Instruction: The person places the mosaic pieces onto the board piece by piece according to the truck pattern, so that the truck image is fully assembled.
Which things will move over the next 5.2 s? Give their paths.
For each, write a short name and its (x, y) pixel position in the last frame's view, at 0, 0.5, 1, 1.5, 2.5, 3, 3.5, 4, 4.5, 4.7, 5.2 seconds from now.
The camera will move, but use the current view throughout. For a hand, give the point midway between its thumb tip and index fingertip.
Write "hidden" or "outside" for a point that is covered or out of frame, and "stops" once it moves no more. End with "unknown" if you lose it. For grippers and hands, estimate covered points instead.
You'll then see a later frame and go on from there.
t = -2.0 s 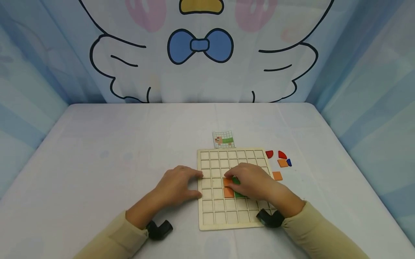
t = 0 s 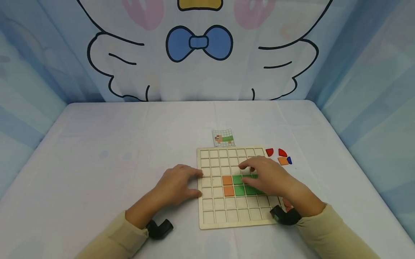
orange square tile: hidden hidden (295, 196) (295, 196) (295, 196) (294, 194) (295, 190) (290, 183) (272, 175) (258, 170) (238, 168)
orange round tile: hidden (287, 202) (287, 202) (285, 195) (280, 179) (280, 179) (280, 179) (280, 179) hidden hidden hidden
orange round tile: hidden (291, 212) (292, 213) (288, 205) (282, 188) stops
right hand: (242, 174) (272, 181) (288, 199) (287, 194) (284, 183) (290, 192) (291, 189) (286, 183) (267, 173) (256, 169) (235, 167)

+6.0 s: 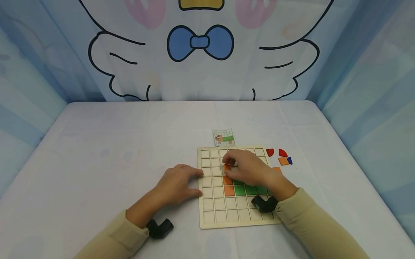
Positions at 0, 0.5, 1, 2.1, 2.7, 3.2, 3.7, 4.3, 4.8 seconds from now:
right hand: (225, 167) (224, 169) (224, 169) (227, 168) (229, 167) (260, 164) (276, 167) stops

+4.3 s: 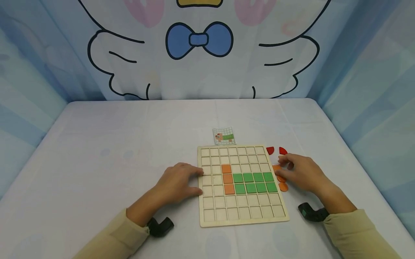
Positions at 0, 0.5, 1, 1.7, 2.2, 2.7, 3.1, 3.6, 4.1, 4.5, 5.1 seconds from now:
right hand: (277, 167) (276, 166) (277, 166) (277, 157) (271, 150) stops

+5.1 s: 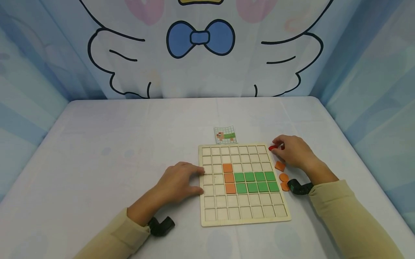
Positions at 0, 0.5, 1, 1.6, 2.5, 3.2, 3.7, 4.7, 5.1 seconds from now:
red quarter-circle tile: (272, 147) (273, 146) (258, 149) (236, 159) (218, 169) stops
right hand: (272, 147) (273, 146) (259, 147) (237, 157) (219, 167) (218, 169) (219, 169) (236, 160) (266, 150)

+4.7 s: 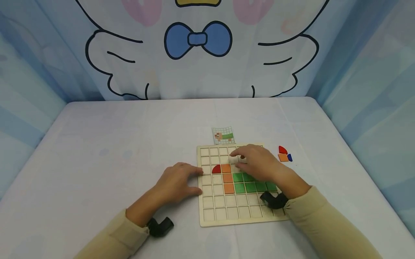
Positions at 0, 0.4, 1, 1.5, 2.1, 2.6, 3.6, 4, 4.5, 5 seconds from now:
red quarter-circle tile: (282, 150) (282, 150) (282, 150) (281, 148) (277, 148) (275, 148) (258, 155) (247, 161) (227, 171) (214, 178)
right hand: (234, 160) (264, 150) (282, 148) (280, 148) (278, 146) (277, 147) (260, 155) (249, 160) (229, 170) (216, 178)

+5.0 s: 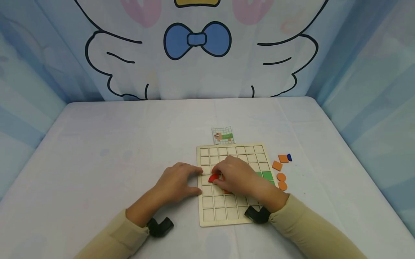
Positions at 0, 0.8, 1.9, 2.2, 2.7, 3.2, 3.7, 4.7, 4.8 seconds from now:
right hand: (215, 178) (209, 178) (210, 177) (223, 167) (258, 152) (282, 152) (288, 155) stops

